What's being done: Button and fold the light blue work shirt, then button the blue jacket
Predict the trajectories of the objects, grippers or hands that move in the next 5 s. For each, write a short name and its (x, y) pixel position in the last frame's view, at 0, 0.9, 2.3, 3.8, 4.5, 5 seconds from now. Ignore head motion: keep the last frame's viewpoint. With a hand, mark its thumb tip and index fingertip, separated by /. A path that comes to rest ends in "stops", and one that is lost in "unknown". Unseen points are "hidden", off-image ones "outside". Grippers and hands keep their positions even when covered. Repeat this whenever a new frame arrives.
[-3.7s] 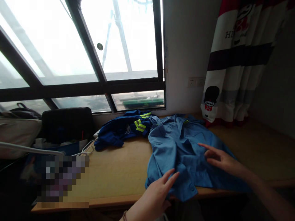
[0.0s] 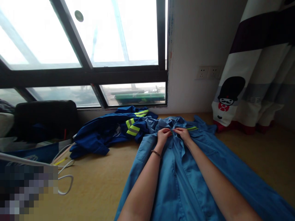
light blue work shirt: (183, 169) (183, 171) (182, 171) (183, 176) stops
left hand: (172, 131)/(171, 131) (173, 132)/(173, 131) (171, 134)/(169, 130) (172, 147)/(170, 146) (172, 147)/(170, 145) (171, 145)/(168, 145)
right hand: (174, 129)/(173, 129) (174, 132)/(172, 131) (175, 129)/(174, 133) (177, 141)/(177, 143) (173, 145)/(171, 143) (172, 147)/(172, 145)

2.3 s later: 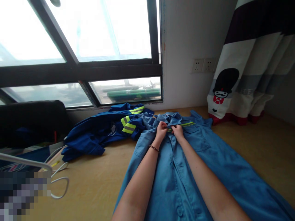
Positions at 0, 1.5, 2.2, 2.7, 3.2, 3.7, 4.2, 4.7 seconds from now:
light blue work shirt: (180, 165) (181, 170) (180, 170) (180, 171) (181, 171) (183, 174) (183, 176) (182, 177)
left hand: (168, 129)/(166, 125) (169, 142)/(167, 142) (169, 142)/(167, 141) (168, 140)/(165, 141) (168, 143)/(165, 138) (167, 136)/(165, 133) (170, 155)/(171, 153) (171, 155)/(169, 155)
right hand: (171, 125)/(170, 128) (173, 136)/(174, 138) (170, 140)/(168, 139) (169, 142)/(169, 141) (170, 138)/(170, 141) (172, 155)/(172, 152) (174, 153)/(174, 153) (172, 151)/(169, 153)

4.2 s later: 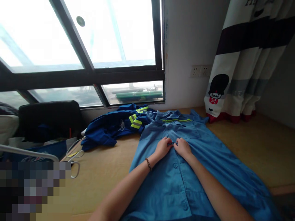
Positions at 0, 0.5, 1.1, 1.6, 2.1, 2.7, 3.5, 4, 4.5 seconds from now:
left hand: (171, 145)/(172, 143) (172, 144)/(171, 144) (172, 142)/(170, 143) (171, 142)/(170, 143) (171, 143)/(167, 140) (172, 143)/(170, 137) (174, 155)/(173, 153) (173, 150)/(171, 151) (173, 151)/(171, 150)
right hand: (175, 144)/(175, 144) (173, 141)/(171, 143) (173, 141)/(170, 142) (171, 143)/(172, 144) (170, 141)/(172, 141) (173, 150)/(177, 153) (175, 147)/(179, 147) (177, 149)/(177, 145) (174, 145)/(173, 141)

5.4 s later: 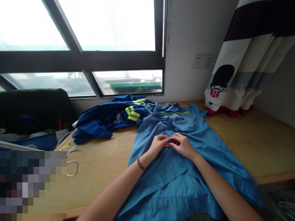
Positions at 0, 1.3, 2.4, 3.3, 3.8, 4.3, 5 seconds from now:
left hand: (170, 138)/(170, 140) (171, 141)/(166, 140) (170, 147)/(168, 141) (184, 171)/(186, 169) (174, 170)/(181, 167) (166, 144)/(170, 144) (168, 148)/(166, 145)
right hand: (170, 144)/(169, 141) (170, 141)/(172, 144) (172, 140)/(176, 146) (193, 172)/(184, 167) (192, 162)/(191, 159) (179, 142)/(179, 143) (171, 146)/(171, 148)

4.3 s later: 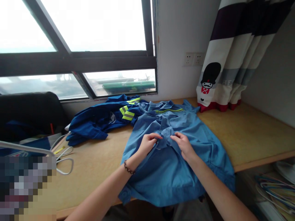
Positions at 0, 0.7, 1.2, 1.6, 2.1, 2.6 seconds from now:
left hand: (159, 140)/(163, 140) (161, 144)/(159, 142) (162, 145)/(160, 143) (161, 144)/(161, 144) (161, 143)/(160, 144) (161, 144)/(157, 143)
right hand: (171, 137)/(172, 138) (164, 142)/(165, 143) (163, 141)/(164, 146) (165, 140)/(164, 145) (162, 144)/(162, 145) (161, 144)/(162, 147)

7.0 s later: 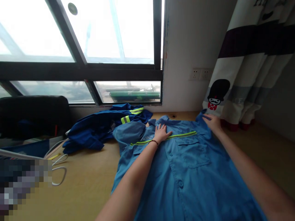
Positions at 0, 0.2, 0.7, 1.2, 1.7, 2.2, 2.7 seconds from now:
light blue work shirt: (177, 167) (177, 168) (178, 169) (177, 170) (182, 173) (177, 170) (180, 169)
left hand: (172, 133)/(170, 127) (170, 131)/(165, 125) (134, 127)/(127, 122) (120, 129)/(116, 129) (127, 126)/(121, 116) (150, 153)/(160, 137) (145, 138)/(142, 135)
right hand: (202, 121)/(202, 118) (181, 130)/(181, 128) (185, 127)/(186, 124) (167, 137)/(167, 133) (166, 139)/(167, 133) (153, 126)/(152, 127) (162, 132)/(162, 129)

